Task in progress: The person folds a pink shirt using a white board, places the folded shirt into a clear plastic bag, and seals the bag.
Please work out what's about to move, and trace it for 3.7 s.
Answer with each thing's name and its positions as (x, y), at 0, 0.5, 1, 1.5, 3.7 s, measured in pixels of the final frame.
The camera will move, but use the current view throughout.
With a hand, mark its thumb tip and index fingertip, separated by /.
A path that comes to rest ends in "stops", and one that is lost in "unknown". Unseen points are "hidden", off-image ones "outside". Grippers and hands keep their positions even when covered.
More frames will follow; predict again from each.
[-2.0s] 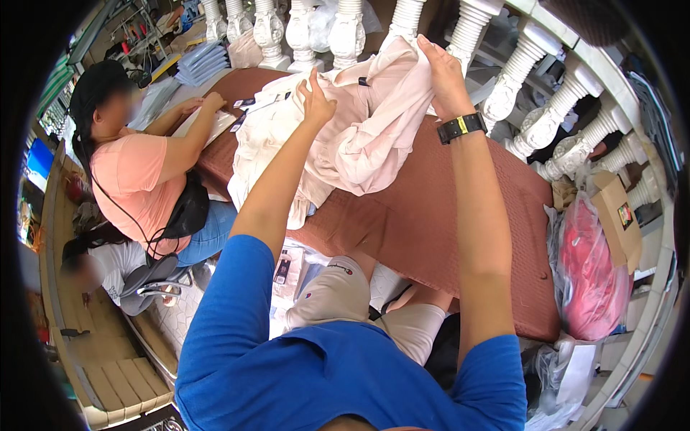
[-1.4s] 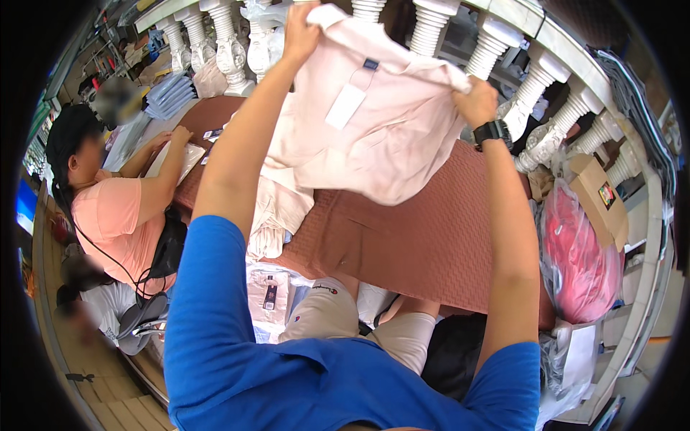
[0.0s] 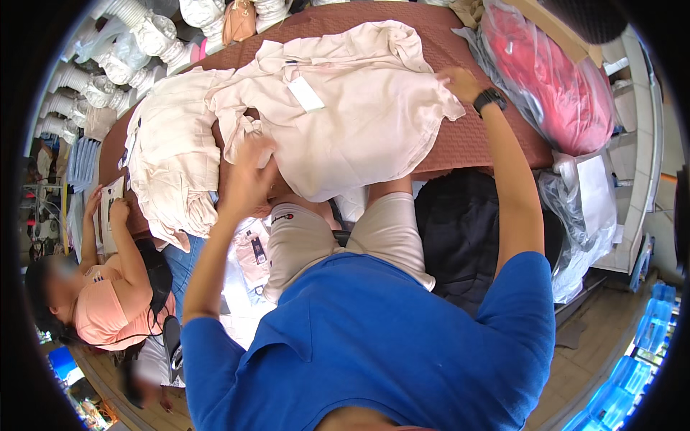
pale pink shirt: (345, 113) (342, 110) (340, 109) (335, 96) (276, 54)
left hand: (278, 163)/(275, 144) (317, 203)/(314, 200) (267, 176)/(267, 165) (261, 137)/(262, 134) unknown
right hand: (443, 83)/(438, 75) (461, 108)/(460, 99) (486, 87)/(480, 83) (472, 70)/(473, 68) unknown

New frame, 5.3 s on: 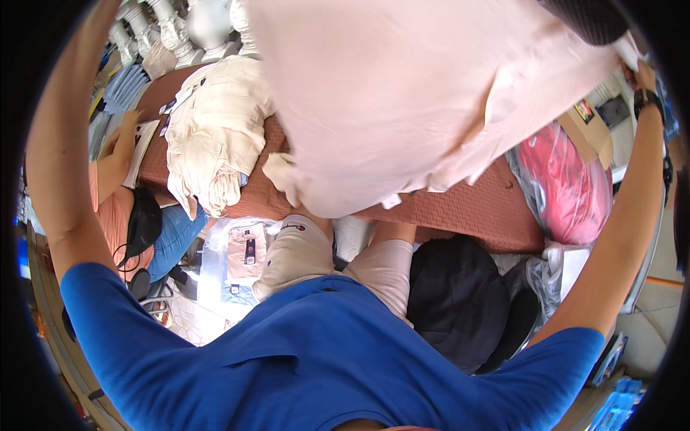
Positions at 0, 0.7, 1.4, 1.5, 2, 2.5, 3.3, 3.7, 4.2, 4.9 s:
pale pink shirt: (399, 97) (237, 67) (368, 125) (374, 139) (377, 156) (376, 158) (390, 160) (394, 169) (390, 158) (389, 156)

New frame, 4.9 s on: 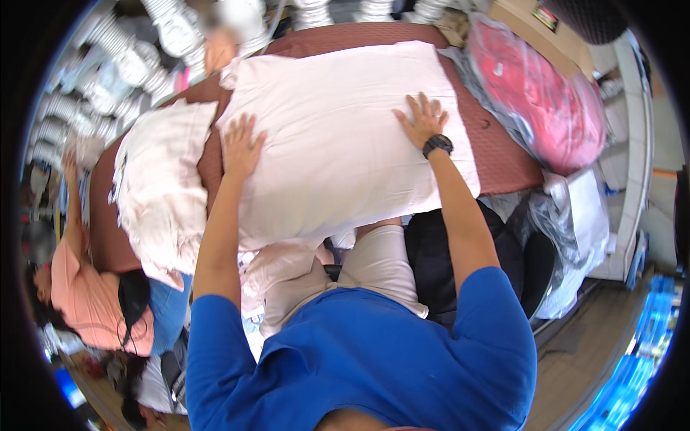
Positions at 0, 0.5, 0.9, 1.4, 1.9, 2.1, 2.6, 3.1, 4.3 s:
white folding board: (588, 208) (588, 208) (587, 210) (496, 131) (343, 189) stops
clear plastic bag: (584, 203) (584, 203) (581, 202) (492, 118) (329, 192) (328, 195) (322, 195) (325, 198) (326, 202)
left hand: (266, 135)/(254, 114) (262, 133)/(253, 114) (259, 131)/(251, 114) (267, 119)/(290, 112) (264, 162)/(259, 144) (268, 157)/(267, 141) (269, 158)/(269, 154) (273, 159)/(275, 155) (271, 189)/(282, 175)
right hand: (398, 114)/(413, 94) (449, 127)/(465, 107) (571, 220)/(581, 205) (519, 198)/(512, 176) (415, 179)/(392, 177) (379, 157)/(364, 148) (285, 150)/(287, 150) (286, 155)/(290, 156) (288, 155)/(292, 156)

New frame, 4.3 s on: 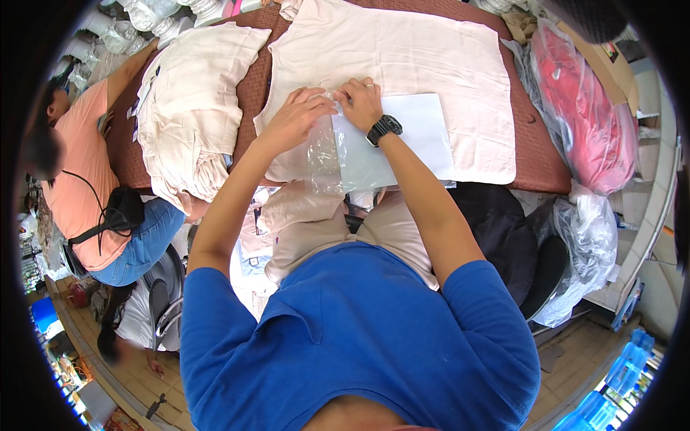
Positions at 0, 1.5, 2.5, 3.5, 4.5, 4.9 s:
left hand: (315, 122)/(331, 109) (315, 118)/(324, 111) (301, 142)/(323, 134) (288, 149)/(294, 147) (309, 170)/(325, 166) (297, 171)/(303, 169)

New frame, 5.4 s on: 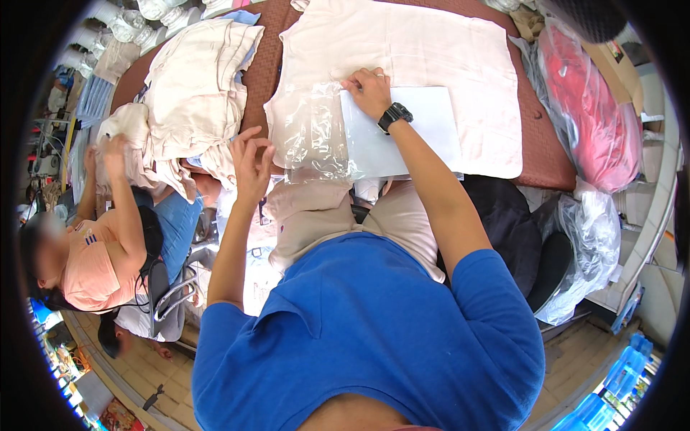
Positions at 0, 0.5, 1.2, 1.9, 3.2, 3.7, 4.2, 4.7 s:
white folding board: (400, 133) (395, 125) (371, 116) (315, 77) (319, 96) (318, 99) (318, 100) (321, 90)
clear plastic bag: (364, 133) (366, 123) (378, 115) (456, 91) outside outside (513, 2) outside
left hand: (273, 145)/(274, 141) (321, 103)/(325, 94) (314, 87)/(313, 87) (255, 68)/(250, 66) (262, 98)/(249, 88) (260, 101)/(246, 92) (261, 100)/(246, 92) (266, 94)/(250, 81)
right hand: (345, 83)/(351, 85) (346, 71)/(351, 72) (438, 75)/(445, 66) (516, 119)/(521, 120) (546, 5)/outside outside (525, 7)/outside (514, 25)/(519, 8)

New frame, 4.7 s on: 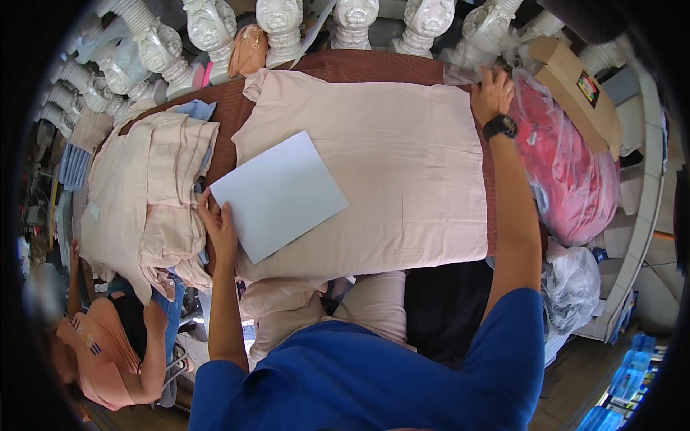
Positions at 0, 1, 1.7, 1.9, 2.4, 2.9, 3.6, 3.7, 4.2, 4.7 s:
white folding board: (278, 195) (305, 124) (279, 183) (283, 181) (285, 181) (280, 176) (284, 181) stops
clear plastic bag: (480, 59) (466, 54) stops
left hand: (226, 204)/(209, 190) (197, 129)/(194, 111) (221, 198)/(233, 183) (239, 201)/(241, 185) (242, 204)/(238, 183) (236, 198)/(233, 177) (236, 201)/(238, 182) stops
right hand: (477, 87)/(483, 66) (375, 120)/(376, 102) (340, 176)/(344, 157) (339, 183)/(335, 168) (322, 188)/(320, 173) (301, 191)/(304, 168) (301, 194)/(303, 171) stops

